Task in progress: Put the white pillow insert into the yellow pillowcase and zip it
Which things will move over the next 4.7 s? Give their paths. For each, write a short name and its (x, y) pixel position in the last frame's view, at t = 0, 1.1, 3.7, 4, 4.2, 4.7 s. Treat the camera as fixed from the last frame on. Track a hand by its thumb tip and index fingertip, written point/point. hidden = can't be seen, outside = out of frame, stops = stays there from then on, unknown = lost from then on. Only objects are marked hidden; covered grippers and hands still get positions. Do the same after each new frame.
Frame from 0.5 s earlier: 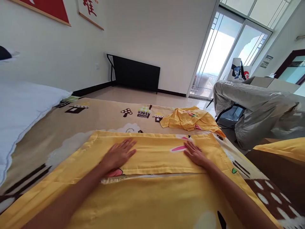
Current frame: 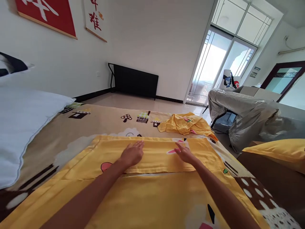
yellow pillowcase with rabbit print: (150, 188) (148, 189) (144, 224) (142, 227) outside (132, 220)
left hand: (141, 152)/(146, 145) (82, 158)/(67, 168) outside/(92, 204) outside/(74, 216) (138, 217)/(152, 193) outside/(164, 204)
right hand: (176, 150)/(175, 143) (219, 163)/(225, 167) (200, 205)/(199, 185) (222, 205)/(219, 188) outside/(159, 204) outside/(220, 228)

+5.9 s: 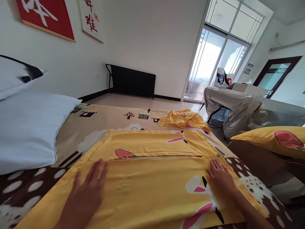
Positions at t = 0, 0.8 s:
left hand: (104, 182)/(115, 166) (132, 182)/(142, 161)
right hand: (205, 169)/(206, 160) (193, 171)/(192, 159)

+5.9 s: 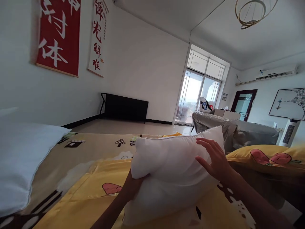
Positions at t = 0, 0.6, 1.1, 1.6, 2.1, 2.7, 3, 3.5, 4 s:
white pillow insert with black patch: (174, 175) (168, 175) (181, 172) (194, 168) (183, 165) (195, 174) (193, 185) (193, 183) (188, 183)
left hand: (150, 172)/(144, 162) (145, 187)/(145, 164) (139, 178)/(141, 177) (136, 183)/(141, 181) (130, 186)/(139, 180) (141, 198)/(148, 194) (144, 176)/(148, 173) (155, 187)/(152, 178) (149, 184)/(154, 179)
right hand: (196, 157)/(195, 145) (151, 136)/(159, 144) (149, 191)/(152, 172) (155, 210)/(149, 193) (155, 181)/(151, 180) (168, 171)/(164, 173) (164, 181)/(163, 180) (165, 181)/(163, 180) (162, 193)/(154, 174)

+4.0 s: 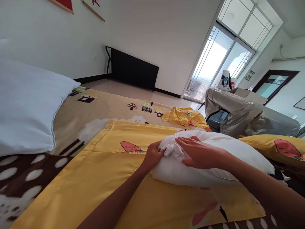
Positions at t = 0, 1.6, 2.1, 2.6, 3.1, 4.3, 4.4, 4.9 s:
yellow pillowcase with rabbit print: (145, 184) (145, 184) (140, 182) (141, 183) (145, 183) (135, 189) (134, 187) (125, 189)
white pillow insert with black patch: (212, 159) (225, 164) (233, 154) (239, 146) (218, 156) (212, 162) (208, 161) (212, 161)
left hand: (167, 151)/(171, 147) (163, 156)/(164, 158) (166, 166)/(167, 159) (165, 167)/(165, 165) (152, 169)/(153, 170) (142, 149)/(150, 142) (143, 150)/(149, 146) (143, 140)/(148, 135)
right hand: (182, 161)/(173, 142) (211, 151)/(215, 153) unknown

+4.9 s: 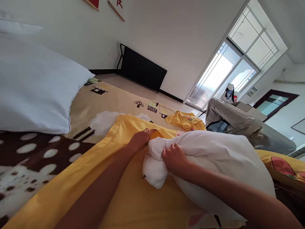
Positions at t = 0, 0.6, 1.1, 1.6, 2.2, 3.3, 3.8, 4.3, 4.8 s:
yellow pillowcase with rabbit print: (133, 178) (146, 179) (148, 185) (151, 184) (154, 184) (162, 186) (157, 197) (150, 192) (161, 193)
white pillow insert with black patch: (214, 165) (214, 158) (212, 159) (211, 157) (215, 159) (224, 169) (225, 177) (234, 181) (225, 179)
left hand: (150, 136)/(155, 133) (165, 139)/(169, 137) (146, 140)/(149, 136) (149, 145)/(149, 143) (158, 142)/(152, 148) (167, 135)/(162, 131) (180, 137)/(172, 141) (183, 124)/(179, 123) (193, 144)/(193, 135)
right hand: (166, 157)/(164, 151) (168, 145)/(166, 142) (170, 141)/(168, 138) (170, 141)/(169, 138) (171, 142)/(169, 140) (166, 147)/(164, 143) (192, 144)/(187, 129) (193, 152)/(190, 141) (198, 146)/(195, 140)

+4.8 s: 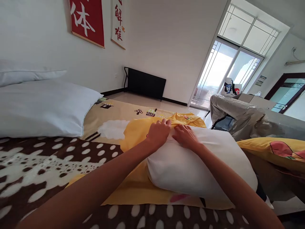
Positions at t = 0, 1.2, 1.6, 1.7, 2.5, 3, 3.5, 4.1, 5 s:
yellow pillowcase with rabbit print: (136, 169) (155, 169) (156, 155) (154, 155) (162, 151) (152, 155) (152, 144) (132, 145) (128, 144)
white pillow insert with black patch: (203, 162) (206, 151) (210, 152) (208, 152) (211, 155) (203, 153) (203, 153) (203, 153) (202, 156)
left hand: (165, 132)/(168, 127) (148, 137)/(149, 132) (169, 124)/(170, 116) (166, 124)/(167, 117) (176, 124)/(178, 116) (127, 134)/(126, 139) (131, 117)/(128, 118) (114, 135)/(114, 134) (116, 123)/(114, 129)
right hand: (174, 135)/(174, 131) (169, 140)/(160, 134) (164, 139)/(163, 138) (165, 144)/(162, 142) (171, 139)/(170, 141) (164, 149)/(160, 152) (180, 159)/(180, 161) (149, 133)/(155, 134) (162, 137)/(160, 138)

